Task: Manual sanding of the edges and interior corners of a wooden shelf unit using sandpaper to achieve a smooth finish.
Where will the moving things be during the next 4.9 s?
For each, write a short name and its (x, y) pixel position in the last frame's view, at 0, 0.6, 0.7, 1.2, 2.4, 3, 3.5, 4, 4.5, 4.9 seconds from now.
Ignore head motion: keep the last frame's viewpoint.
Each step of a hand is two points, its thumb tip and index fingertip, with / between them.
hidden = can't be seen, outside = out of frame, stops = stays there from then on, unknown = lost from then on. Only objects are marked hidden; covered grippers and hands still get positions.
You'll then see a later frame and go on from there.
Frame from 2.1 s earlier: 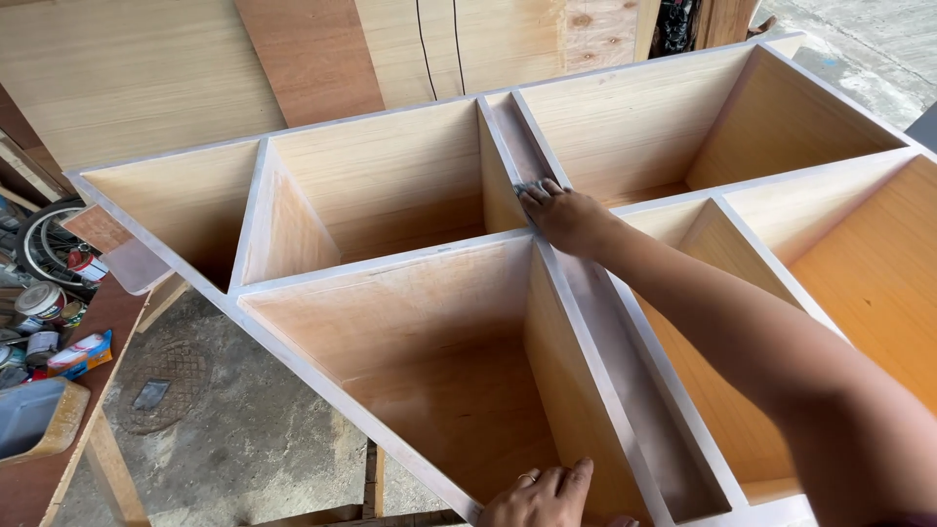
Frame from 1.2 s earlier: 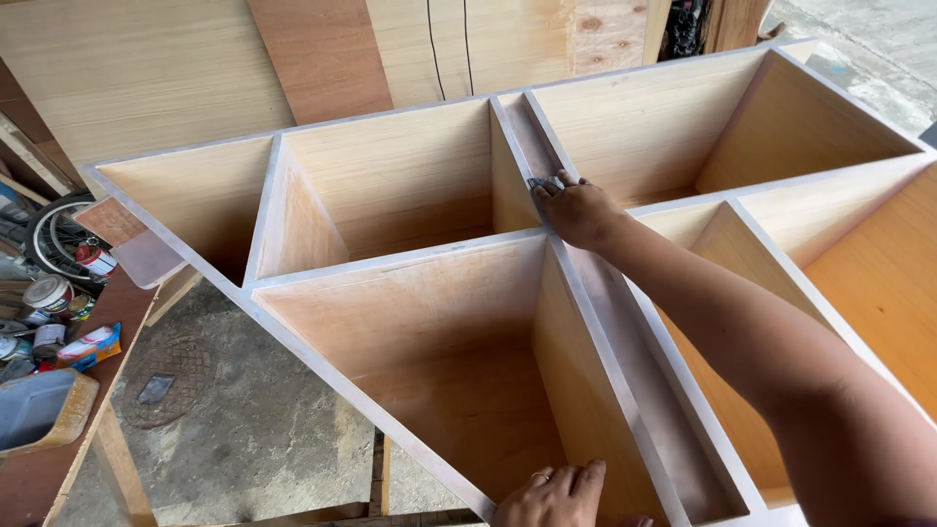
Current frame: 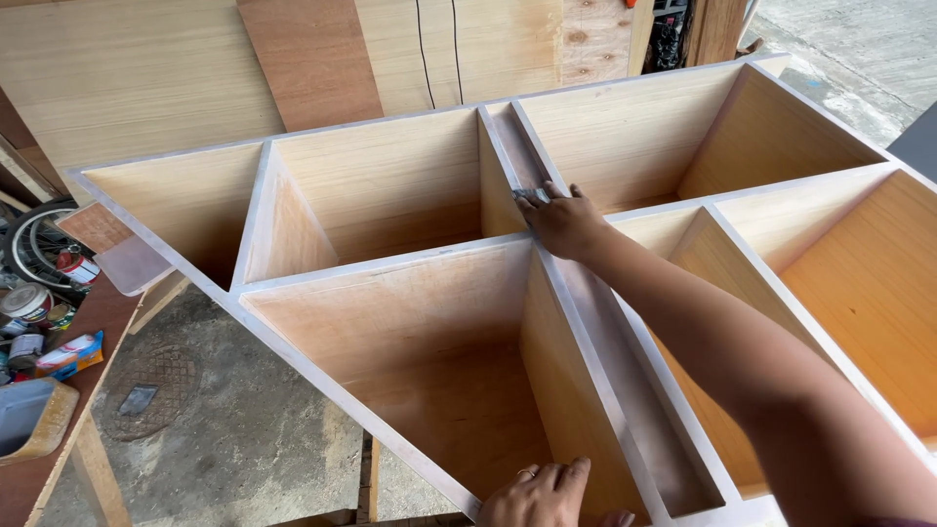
folded dark gray sandpaper: (530, 195) (584, 213) (574, 217) (625, 207) (560, 229) (573, 228) (578, 229) (680, 189) (691, 204) (677, 198)
left hand: (631, 514)/(577, 465) (631, 524)/(581, 465) (630, 523)/(581, 463) (631, 521)/(582, 464) (625, 524)/(577, 461) (623, 521)/(577, 460) (624, 516)/(578, 458) (620, 513)/(578, 456) (607, 500)/(564, 443) (727, 490)/(700, 450)
right hand: (551, 225)/(521, 204) (611, 246)/(584, 217) (626, 247)/(580, 219) (666, 234)/(609, 197) (615, 258)/(555, 233) (622, 253)/(554, 231) (640, 251)/(581, 219) (701, 215)/(680, 189) (723, 206)/(680, 189) (697, 210)/(670, 188)

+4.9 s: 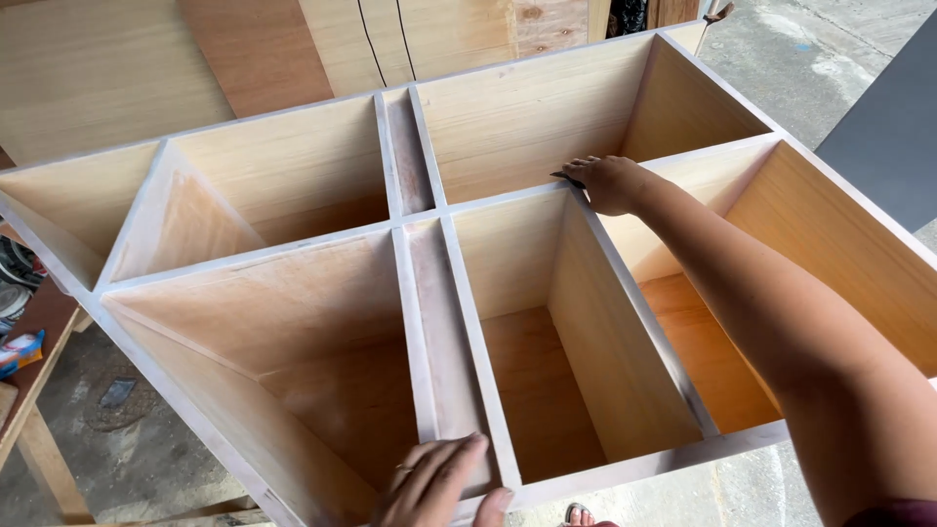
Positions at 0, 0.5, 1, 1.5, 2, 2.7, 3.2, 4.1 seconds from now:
folded dark gray sandpaper: (567, 179) (553, 181) (551, 184) (556, 177) (564, 178) (580, 214) (570, 190) (570, 225)
left hand: (499, 476)/(479, 437) (609, 447)/(575, 405) (605, 441)/(567, 405) (608, 446)/(571, 400) (614, 446)/(576, 400) (613, 444)/(583, 409) (614, 443)/(581, 409) (614, 449)/(575, 412)
right hand: (584, 191)/(561, 169) (580, 184)/(557, 179) (581, 196)/(540, 179) (578, 196)/(543, 172) (598, 204)/(560, 178) (618, 231)/(574, 208) (598, 211)/(561, 197) (592, 208)/(571, 229)

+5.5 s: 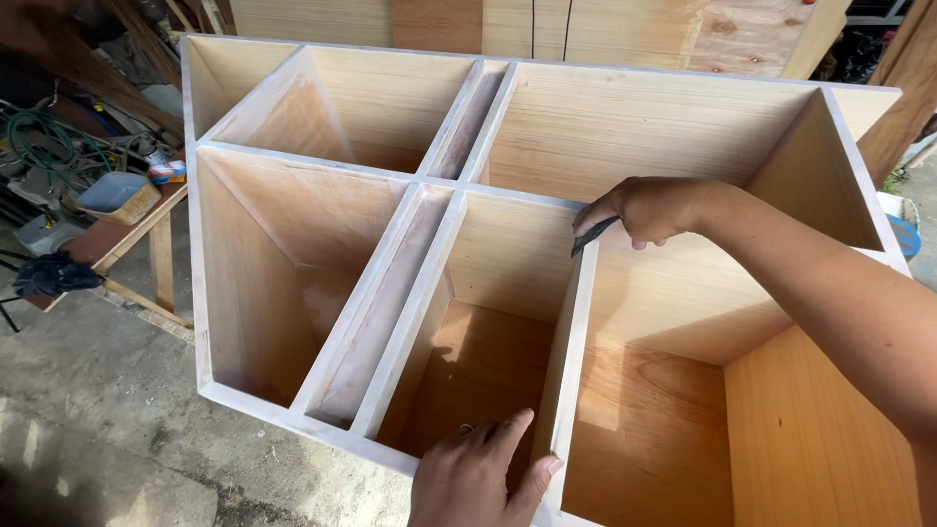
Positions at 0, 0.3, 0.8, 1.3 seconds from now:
folded dark gray sandpaper: (591, 234) (590, 233) (584, 238) (669, 209)
right hand: (649, 229)/(577, 237) (649, 234)/(577, 240) (634, 231)/(569, 240) (690, 213)/(649, 209)

